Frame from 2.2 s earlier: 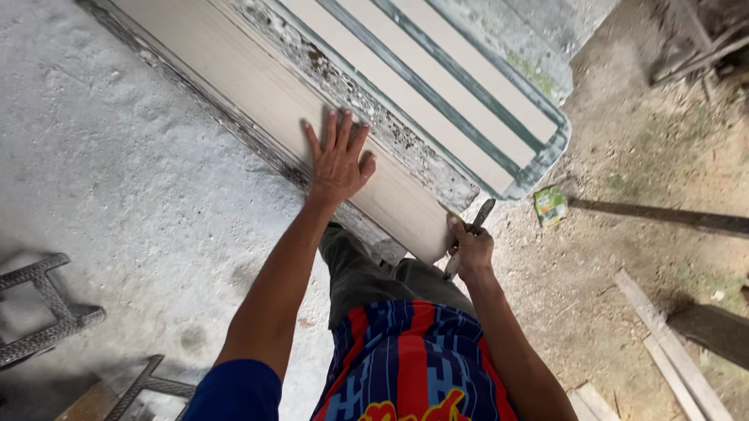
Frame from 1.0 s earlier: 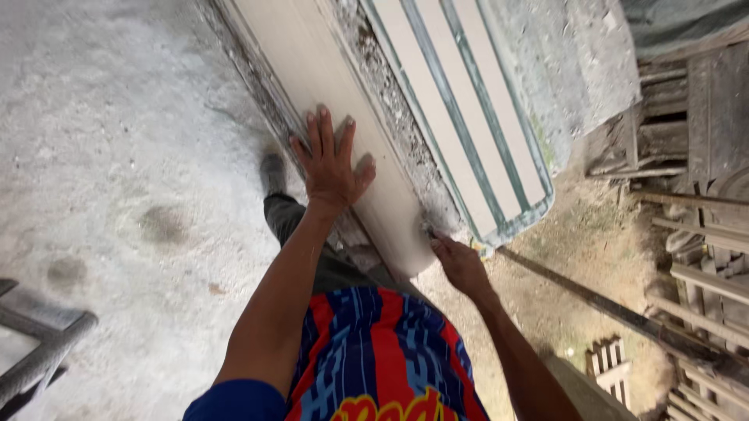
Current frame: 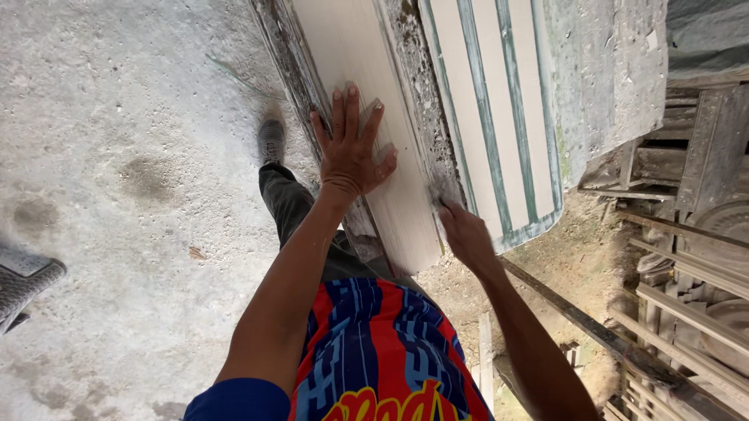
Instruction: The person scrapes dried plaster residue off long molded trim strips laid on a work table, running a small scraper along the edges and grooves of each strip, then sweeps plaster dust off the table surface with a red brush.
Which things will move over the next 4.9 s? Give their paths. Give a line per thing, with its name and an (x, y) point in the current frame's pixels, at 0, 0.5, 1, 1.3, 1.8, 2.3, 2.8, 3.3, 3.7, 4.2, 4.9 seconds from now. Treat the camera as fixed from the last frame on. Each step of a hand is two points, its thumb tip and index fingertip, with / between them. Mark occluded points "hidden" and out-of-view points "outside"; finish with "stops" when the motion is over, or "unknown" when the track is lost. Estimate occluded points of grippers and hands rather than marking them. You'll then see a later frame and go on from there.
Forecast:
small metal scraper knife: (455, 219) (471, 270) (456, 174) (449, 123) (417, 3) (429, 53) (457, 36) outside outside outside outside
left hand: (390, 149)/(379, 101) (392, 144)/(378, 100) (393, 145)/(381, 98) (394, 143)/(382, 98) (394, 145)/(380, 98) (400, 148)/(383, 100) (360, 33)/outside outside outside outside outside
right hand: (446, 210)/(445, 203) (475, 241)/(463, 249) (437, 163)/(433, 154) (425, 110)/(420, 101) outside (401, 36)/(398, 33) (423, 21)/outside outside outside outside outside

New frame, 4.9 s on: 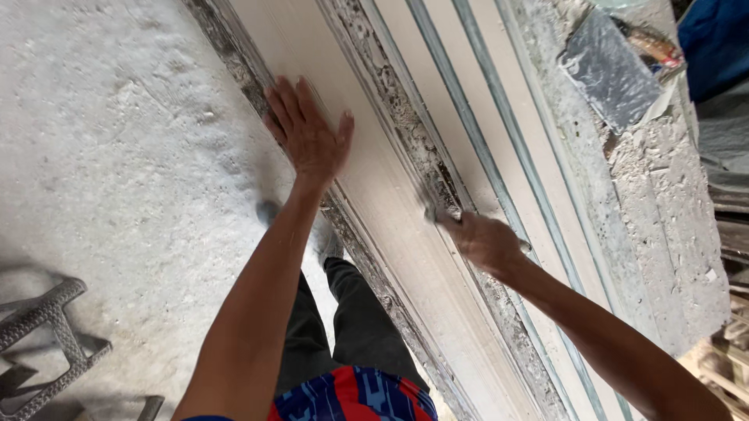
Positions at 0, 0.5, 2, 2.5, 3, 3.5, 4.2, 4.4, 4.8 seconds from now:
small metal scraper knife: (477, 229) (479, 193) outside outside outside outside outside outside outside
left hand: (355, 107)/(294, 69) (361, 127)/(309, 87) (324, 29)/outside (332, 39)/outside outside outside outside outside outside
right hand: (451, 222)/(431, 208) (445, 190)/(448, 170) outside outside outside outside outside outside outside

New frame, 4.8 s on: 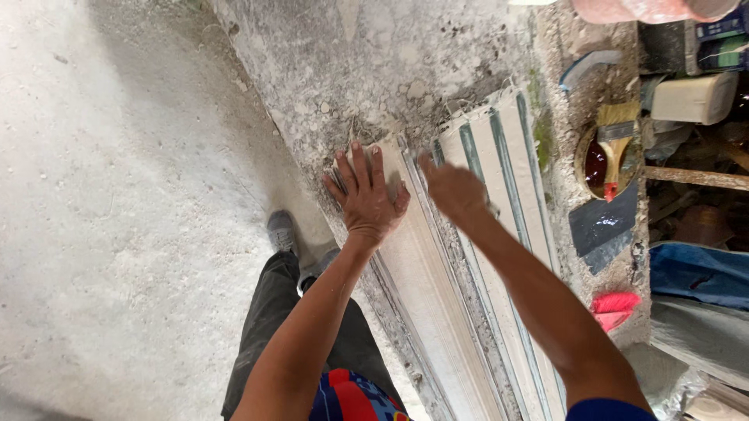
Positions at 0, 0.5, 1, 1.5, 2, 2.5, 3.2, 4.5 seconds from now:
small metal scraper knife: (460, 188) (440, 123) (431, 157) (462, 300) (387, 276) (416, 243) (422, 249) (431, 228)
left hand: (403, 181)/(373, 146) (404, 177)/(376, 140) (405, 175)/(379, 140) (406, 184)/(376, 144) (364, 184)/(372, 140) (373, 182)/(369, 142) (387, 241)/(366, 184) (380, 254)/(366, 188)
right hand: (439, 177)/(427, 156) (413, 113)/(418, 104) (406, 134)/(418, 99) (451, 263)/(447, 252) (373, 258)/(371, 239) (411, 217)/(408, 202) (400, 210)/(403, 199) (414, 198)/(419, 205)

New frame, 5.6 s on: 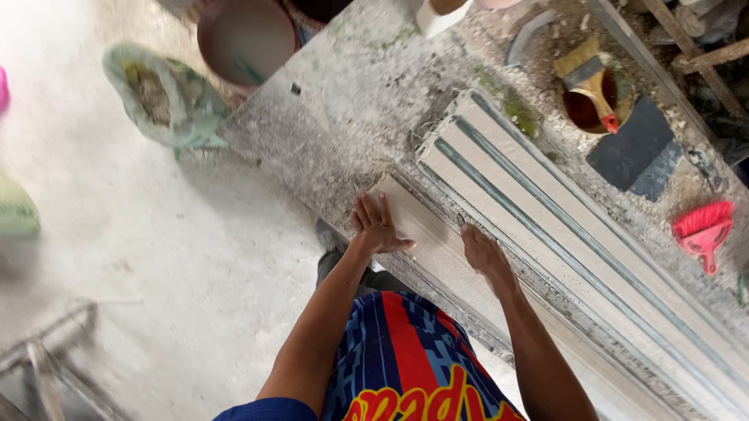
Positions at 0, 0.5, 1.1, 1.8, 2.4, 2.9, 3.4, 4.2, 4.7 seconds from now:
small metal scraper knife: (474, 240) (397, 274) (348, 237) (345, 230) (365, 231) (379, 249) (353, 277) (352, 265) (348, 261)
left hand: (416, 244)/(381, 192) (332, 229)/(335, 208) (328, 240)/(321, 224) (324, 227)/(318, 215) (329, 229)/(324, 217) (325, 212)/(323, 198) (355, 226)/(373, 222) (371, 238)/(372, 239) (367, 239)/(371, 237)
right hand: (463, 230)/(463, 236) (379, 264)/(376, 262) (346, 241)/(353, 243) (341, 232)/(346, 238) (356, 228)/(361, 230) (362, 242)/(364, 239) (351, 262)/(359, 260) (352, 250)/(343, 264) (363, 236)/(361, 246)

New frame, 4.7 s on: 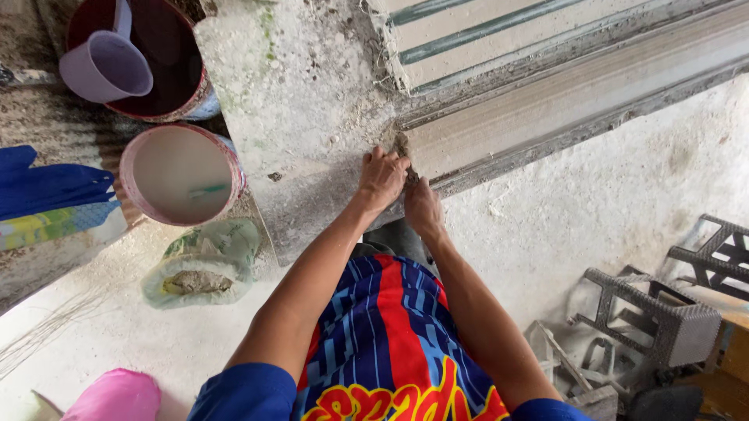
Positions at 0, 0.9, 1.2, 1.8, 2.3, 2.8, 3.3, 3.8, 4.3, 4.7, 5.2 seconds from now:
small metal scraper knife: (418, 199) (415, 192) (417, 200) (414, 201) (424, 205) (416, 206) (430, 207) (429, 199) (419, 199) (443, 198) (438, 204)
left hand: (408, 169)/(407, 164) (395, 165)/(402, 164) (395, 168)/(400, 163) (396, 176)/(397, 171) (393, 179)/(400, 176) (395, 191)/(400, 183) (404, 188)/(404, 183) (403, 176)/(407, 167) (408, 146)/(397, 140) (409, 145)/(407, 127) (406, 133)/(404, 130)
right hand: (404, 172)/(411, 178) (407, 175)/(413, 170) (407, 181)/(413, 186) (406, 175)/(411, 179) (416, 180)/(417, 187) (409, 166)/(414, 176) (409, 176)/(412, 181) (407, 158)/(410, 163) (407, 153)/(412, 165) (423, 165)/(426, 168) (432, 174)/(433, 178)

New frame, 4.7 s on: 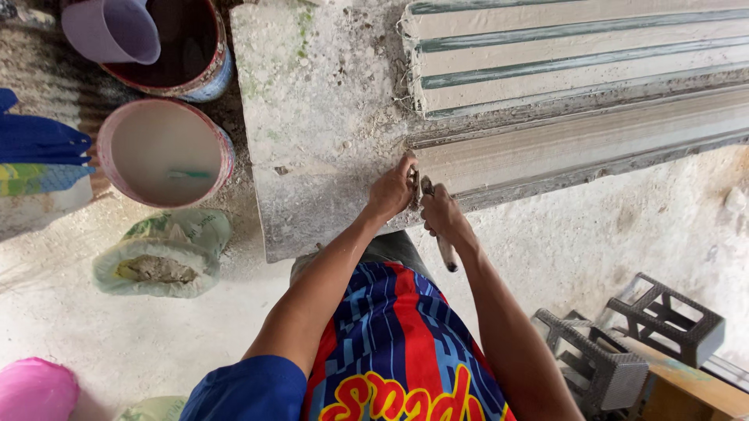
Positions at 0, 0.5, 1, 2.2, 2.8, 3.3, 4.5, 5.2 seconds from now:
small metal scraper knife: (439, 226) (434, 231) (425, 211) (430, 196) (464, 195) (418, 237) (395, 215) (348, 121)
left hand: (417, 171)/(417, 154) (415, 159)/(412, 157) (414, 173)/(411, 175) (417, 173)/(423, 172) (415, 174)/(414, 184) (393, 166)/(381, 179) (318, 201)/(306, 192) (315, 207)/(306, 200)
right hand: (426, 192)/(427, 195) (432, 202)/(432, 206) (404, 174)/(406, 180) (413, 157)/(412, 171) (456, 151)/(454, 166) (410, 242)/(413, 217) (386, 211)/(388, 185) (328, 111)/(337, 107)

